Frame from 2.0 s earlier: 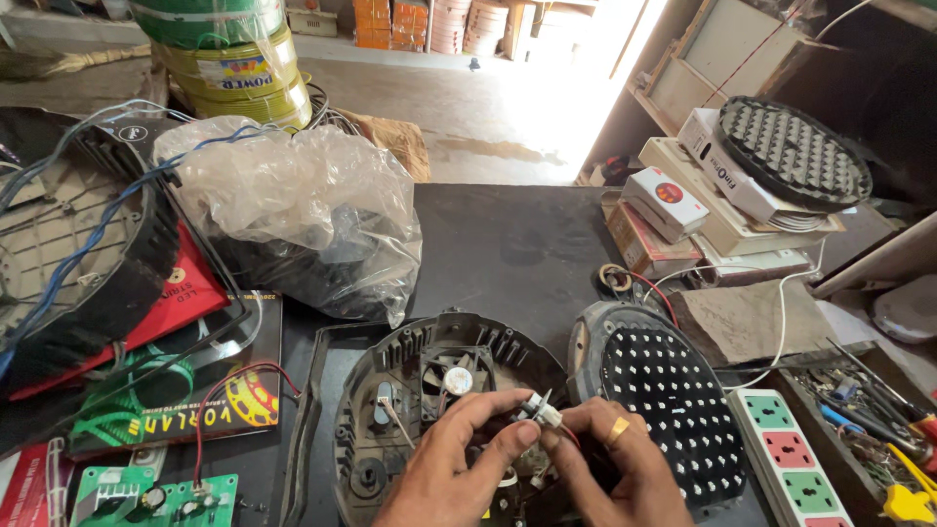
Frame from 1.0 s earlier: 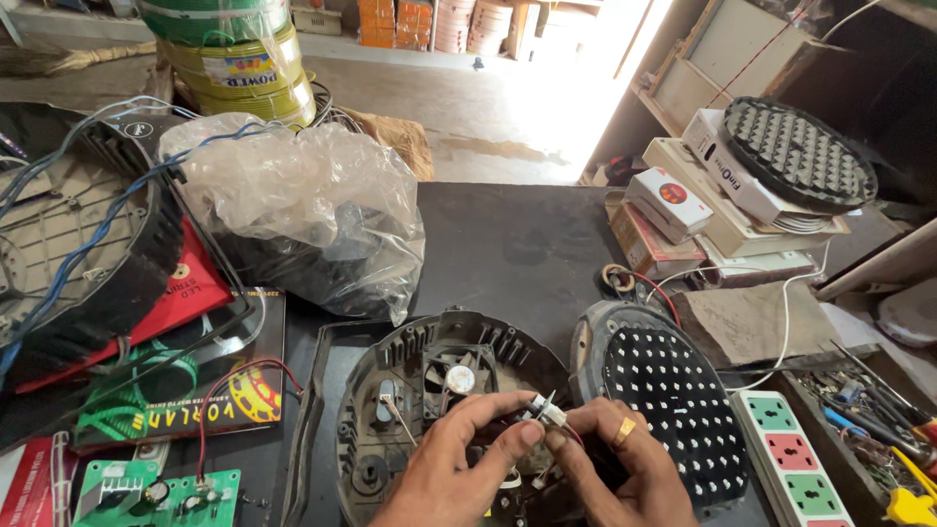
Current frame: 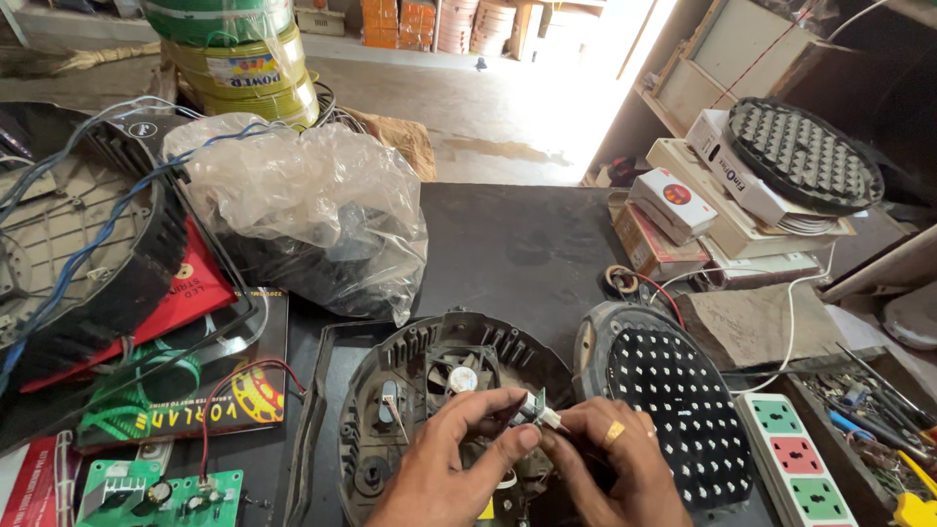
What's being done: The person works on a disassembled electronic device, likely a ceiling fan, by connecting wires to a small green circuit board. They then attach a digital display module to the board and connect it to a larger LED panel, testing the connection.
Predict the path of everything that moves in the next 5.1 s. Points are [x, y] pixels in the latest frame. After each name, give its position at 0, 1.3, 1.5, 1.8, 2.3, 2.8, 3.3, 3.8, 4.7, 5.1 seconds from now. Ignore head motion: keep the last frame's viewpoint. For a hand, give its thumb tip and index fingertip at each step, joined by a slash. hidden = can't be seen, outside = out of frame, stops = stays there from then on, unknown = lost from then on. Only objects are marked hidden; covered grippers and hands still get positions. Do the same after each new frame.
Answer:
small green circuit board with digital display: [530, 410] [525, 402] [520, 396] [514, 394] [516, 412] [514, 421] stops
round black LED panel with wires: [668, 405] [668, 405] [668, 405] [668, 405] [666, 404] [662, 413] [795, 354] [677, 392] [671, 406] [671, 406]
left hand: [528, 432]/[519, 391] [520, 429]/[517, 393] [518, 423]/[516, 385] [519, 423]/[513, 380] [520, 445]/[521, 388] [523, 452]/[524, 397] [525, 449]/[526, 396] [525, 449]/[526, 391] [525, 450]/[526, 391] [514, 451]/[520, 398]
right hand: [550, 446]/[558, 431] [554, 453]/[550, 436] [539, 458]/[549, 432] [654, 407]/[658, 388] [654, 445]/[713, 405] [742, 481]/[730, 470] [801, 436]/[824, 398] [727, 446]/[724, 435] [629, 390]/[629, 386] [574, 379]/[569, 373]

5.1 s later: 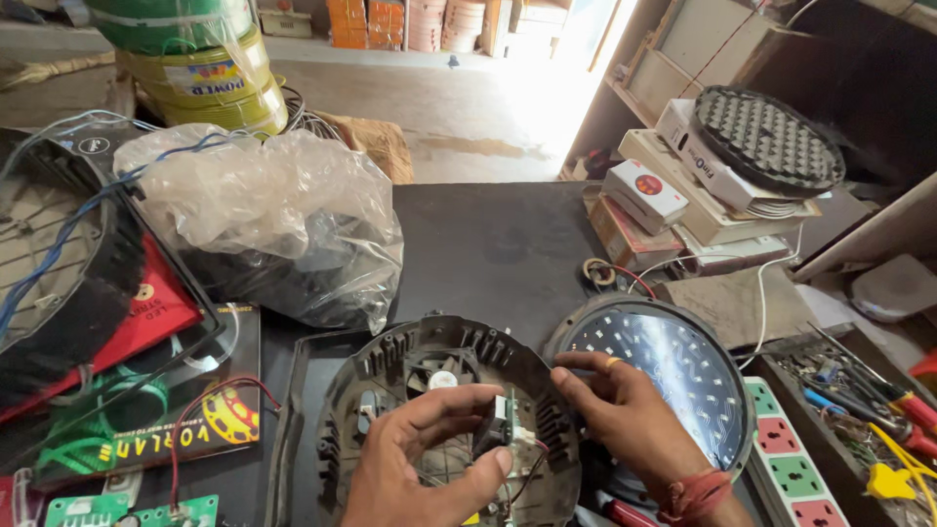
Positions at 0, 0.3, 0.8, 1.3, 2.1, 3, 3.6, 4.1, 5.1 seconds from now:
small green circuit board with digital display: [498, 425] [497, 423] [493, 421] [484, 404] [493, 404] [498, 407] [500, 412] [498, 408] [513, 388]
left hand: [497, 456]/[502, 400] [495, 456]/[498, 395] [492, 458]/[490, 390] [477, 425]/[484, 379] [491, 425]/[488, 381] [500, 432]/[491, 381] [498, 441]/[494, 388] [499, 439]/[492, 380] [495, 439]/[484, 362]
right hand: [558, 376]/[553, 368] [573, 375]/[567, 358] [592, 399]/[568, 390] [555, 404]/[542, 413] [538, 417]/[526, 416] [532, 423]/[521, 419] [527, 430]/[518, 424] [528, 424]/[511, 415] [546, 403]/[539, 397]

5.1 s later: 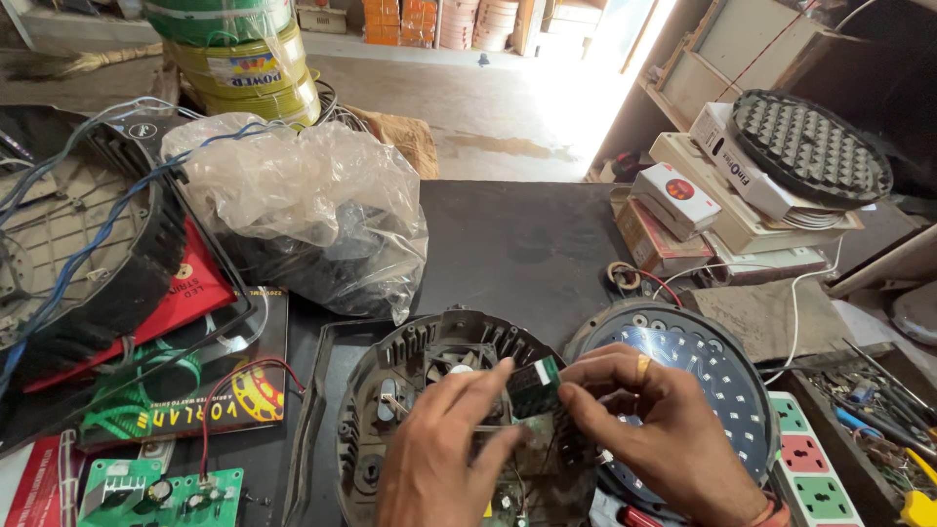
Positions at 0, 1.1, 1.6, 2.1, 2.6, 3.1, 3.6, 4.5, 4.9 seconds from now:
left hand: [512, 436]/[504, 359] [499, 452]/[484, 416] [512, 441]/[489, 422] [500, 451]/[520, 432] [485, 458]/[508, 430] [491, 454]/[503, 431] [504, 447]/[507, 423] [487, 438]/[505, 416] [498, 435]/[504, 420]
right hand: [565, 403]/[558, 397] [571, 372]/[571, 387] [570, 368]/[573, 375] [578, 383]/[582, 390] [568, 384]/[567, 354] [583, 387]/[575, 373] [577, 355]/[577, 363] [584, 369]/[576, 366] [577, 366]/[571, 353]

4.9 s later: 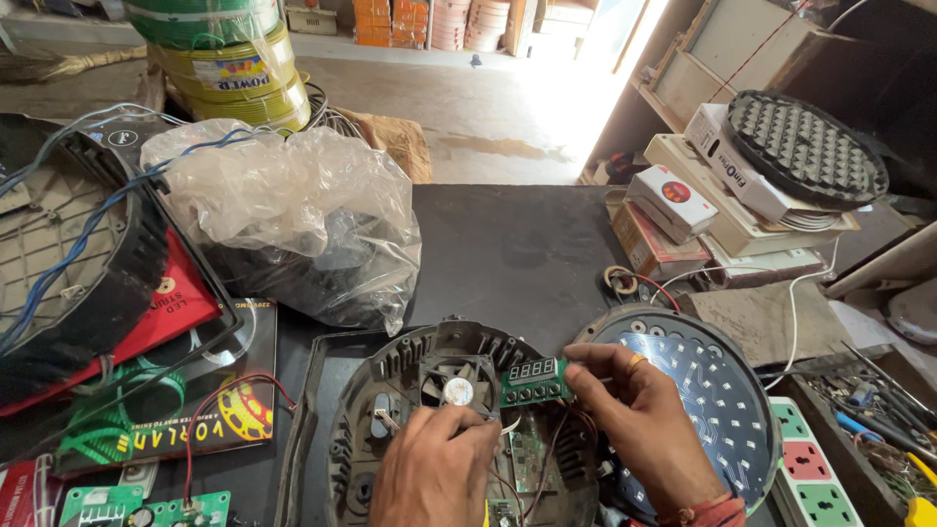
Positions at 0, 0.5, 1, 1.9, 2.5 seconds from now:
small green circuit board with digital display: [536, 381] [528, 383] [538, 402] [533, 389] [531, 386]
left hand: [494, 445]/[499, 429] [485, 450]/[504, 437] [493, 473]/[490, 456] [498, 464]/[488, 439] [506, 465]/[491, 423]
right hand: [574, 372]/[567, 358] [553, 378]/[559, 362] [582, 399]/[579, 395] [562, 389]/[557, 350] [564, 372]/[563, 348]

